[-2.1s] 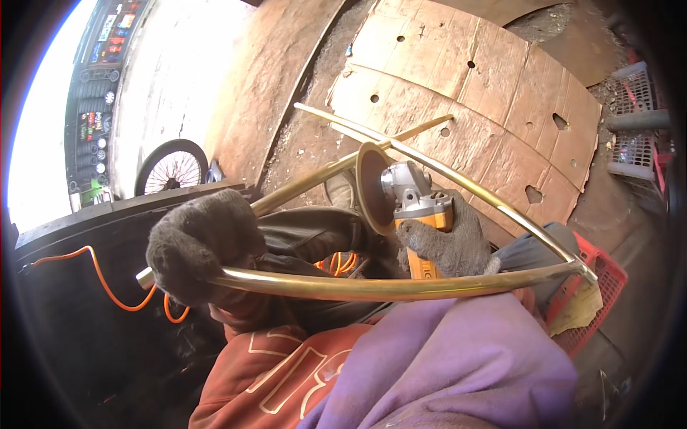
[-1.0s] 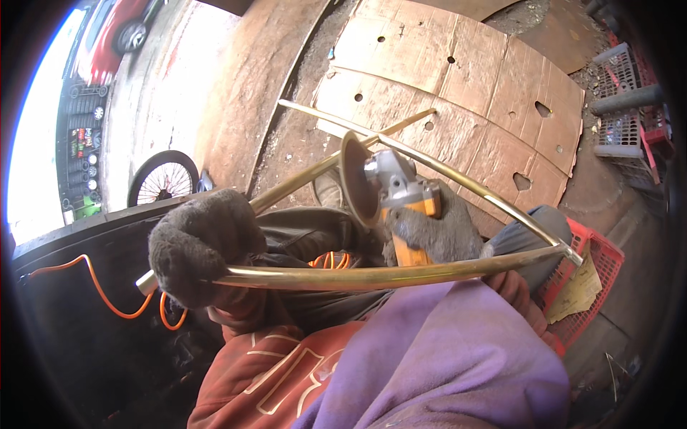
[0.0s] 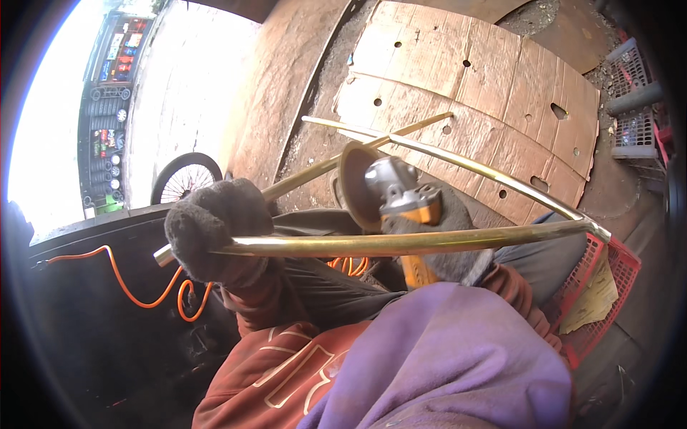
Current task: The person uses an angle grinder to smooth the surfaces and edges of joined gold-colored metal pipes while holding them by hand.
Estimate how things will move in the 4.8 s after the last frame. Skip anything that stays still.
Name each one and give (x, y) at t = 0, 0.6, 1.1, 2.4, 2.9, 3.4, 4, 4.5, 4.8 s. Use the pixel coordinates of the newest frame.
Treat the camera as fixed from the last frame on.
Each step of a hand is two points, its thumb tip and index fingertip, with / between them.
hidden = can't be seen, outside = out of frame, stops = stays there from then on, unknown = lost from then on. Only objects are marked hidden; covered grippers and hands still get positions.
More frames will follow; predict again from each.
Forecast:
orange and gray angle grinder: (406, 206) (392, 197) (385, 197) (399, 188) (389, 189) (394, 197) (463, 196) (487, 202) (482, 196)
joined gold metal pipe frame: (386, 245) (383, 226) (369, 158) (374, 138) (375, 142) (376, 132) (276, 66) (239, 63) (228, 61)
left hand: (175, 224)/(223, 242) (166, 218)/(206, 244) (170, 188)/(199, 213) (173, 184)/(189, 191) (184, 192)/(192, 192) (172, 184)/(187, 189) (181, 147)/(203, 160) (172, 160)/(188, 161) (166, 171)/(182, 164)
right hand: (392, 214)/(410, 194) (373, 217)/(390, 191) (367, 218)/(390, 187) (381, 207)/(400, 186) (373, 204)/(393, 182) (372, 216)/(396, 187) (456, 177)/(457, 178) (493, 180)/(488, 180) (489, 175)/(482, 178)

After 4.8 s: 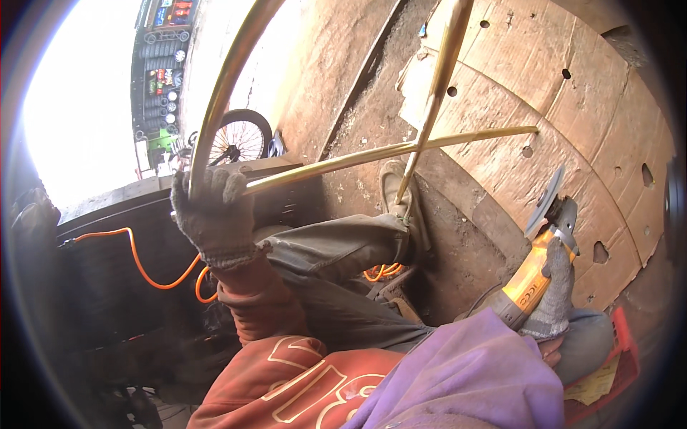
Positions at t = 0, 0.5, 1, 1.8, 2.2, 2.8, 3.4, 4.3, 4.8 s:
orange and gray angle grinder: (539, 260) (538, 256) (551, 247) (564, 253) (550, 259) (547, 247) (514, 267) (479, 255) (469, 212)
joined gold metal pipe frame: (247, 38) (259, 49) (349, 41) (316, 189) outside (95, 7) outside (482, 49) (456, 74)
left hand: (176, 177)/(190, 173) (181, 183)/(196, 181) (207, 158)/(180, 154) (180, 15)/(210, 0) (362, 109)/(399, 69) (150, 260)/(215, 236) (76, 151)/(115, 49) (182, 158)/(171, 132) (173, 206)/(187, 187)
right hand: (556, 242)/(548, 235) (555, 237)/(547, 230) (580, 221)/(567, 215) (588, 234)/(588, 225) (565, 238)/(576, 229) (553, 236)/(568, 223) (495, 275)/(523, 245) (446, 288)/(484, 224) (444, 234)/(479, 195)

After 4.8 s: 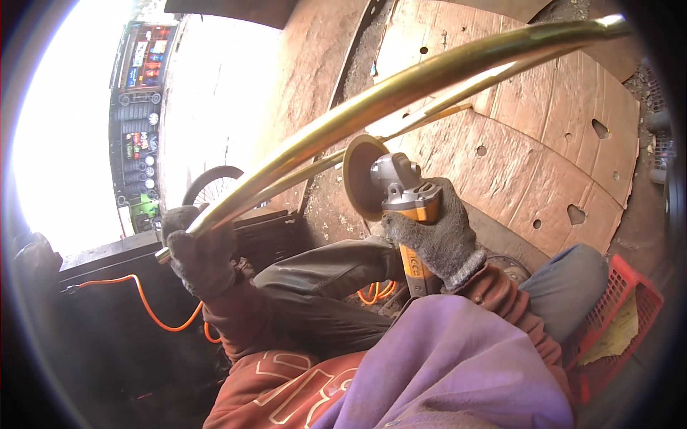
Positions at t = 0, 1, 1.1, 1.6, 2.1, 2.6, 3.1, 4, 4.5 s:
orange and gray angle grinder: (408, 204) (422, 208) (424, 208) (422, 209) (389, 223) (408, 205) (400, 215) (423, 195) (436, 228)
joined gold metal pipe frame: (376, 102) (415, 173) (417, 177) (419, 176) (384, 122) (342, 80) (320, 76) (413, 213) (393, 297)
left hand: (180, 231)/(190, 216) (219, 225)/(198, 228) (226, 238)/(194, 233) (191, 252)/(199, 232) (215, 244)/(185, 227) (210, 225)/(190, 211) (216, 220)/(192, 205) (193, 262)/(205, 240) (224, 323)/(229, 285)
right hand: (390, 224)/(415, 189) (404, 218)/(420, 194) (404, 216)/(425, 193) (400, 215)/(418, 194) (369, 250)/(392, 211) (390, 221)/(410, 193) (379, 230)/(406, 200) (403, 223)/(421, 196) (415, 228)/(433, 207)

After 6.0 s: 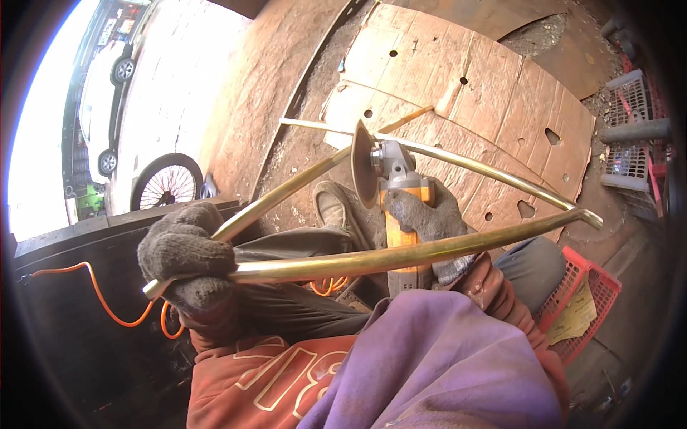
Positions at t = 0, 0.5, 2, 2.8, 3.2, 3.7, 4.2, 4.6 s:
orange and gray angle grinder: (406, 198) (402, 203) (388, 197) (358, 189) (354, 190) (339, 206) (365, 186) (369, 186)
joined gold metal pipe frame: (381, 260) (383, 245) (347, 86) (259, 52) (237, 60) (216, 67) (215, 60) (234, 61)
left hand: (227, 315)/(225, 258) (224, 294)/(210, 256) (196, 207)/(172, 189) (173, 186)/(171, 184) (151, 185)/(160, 177) (153, 183)/(155, 163) (155, 184)/(155, 166) (158, 190)/(155, 175)
right hand: (390, 198)/(397, 190) (383, 213)/(394, 200) (365, 209)/(382, 187) (337, 209)/(361, 180) (332, 212)/(355, 183) (327, 219)/(350, 187) (344, 202)/(365, 178) (349, 204)/(371, 179)

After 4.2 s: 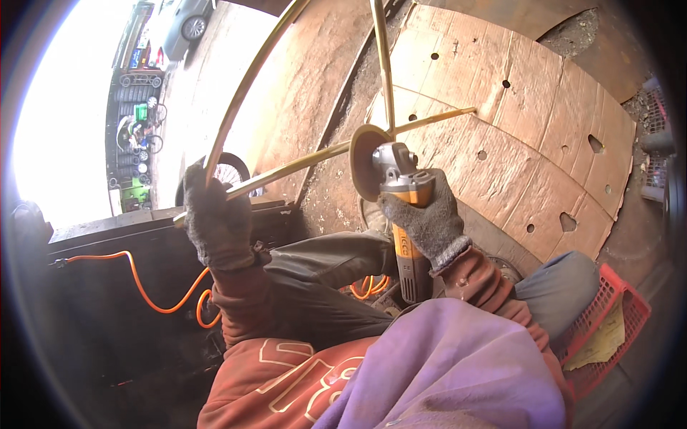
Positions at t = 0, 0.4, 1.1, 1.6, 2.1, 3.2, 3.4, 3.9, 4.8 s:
orange and gray angle grinder: (404, 191) (407, 191) (410, 195) (412, 206) (414, 198) (448, 201) (449, 200) (440, 201) (395, 214)
joined gold metal pipe frame: (255, 66) (274, 67) (339, 72) (362, 82) (397, 131) (395, 272) (394, 274) (383, 277) (395, 128)
left hand: (199, 178)/(200, 162) (202, 185)/(200, 170) (226, 190)/(207, 173) (231, 200)/(213, 185) (244, 213)/(221, 198) (265, 291)/(263, 258) (272, 294)/(268, 258) (266, 292)/(267, 260) (217, 213)/(222, 197)
right hand: (381, 206)/(404, 182) (386, 208)/(410, 183) (390, 215)/(412, 189) (392, 219)/(417, 193) (398, 218)/(418, 191) (432, 213)/(446, 199) (434, 209)/(447, 198) (421, 215)/(436, 199) (381, 229)/(405, 198)

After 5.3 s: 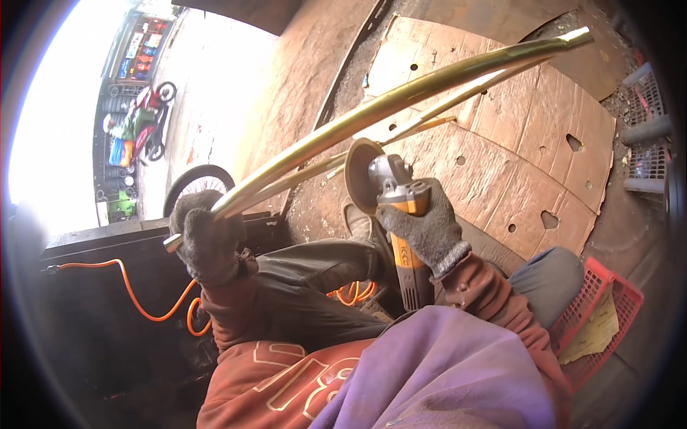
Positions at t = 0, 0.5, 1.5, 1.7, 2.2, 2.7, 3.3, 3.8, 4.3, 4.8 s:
orange and gray angle grinder: (400, 201) (388, 206) (386, 205) (399, 200) (377, 202) (376, 210) (387, 206) (396, 214) (463, 223) (528, 218)
joined gold metal pipe frame: (370, 112) (370, 108) (336, 84) (316, 83) (264, 75) (246, 68) (326, 80) (358, 98) (269, 77) (237, 90)
left hand: (223, 206)/(221, 209) (222, 212)/(208, 204) (193, 208)/(190, 189) (201, 212)/(191, 190) (209, 204)/(195, 188) (202, 199)/(190, 188) (210, 204)/(196, 185) (224, 204)/(209, 204) (210, 180)/(195, 166) (215, 186)/(206, 175)
right hand: (378, 217)/(400, 193) (373, 224)/(396, 194) (374, 220)/(393, 194) (380, 216)/(401, 192) (358, 220)/(381, 186) (361, 223)/(384, 193) (369, 225)/(391, 198) (375, 227)/(395, 199) (454, 225)/(464, 204) (542, 183)/(531, 183)

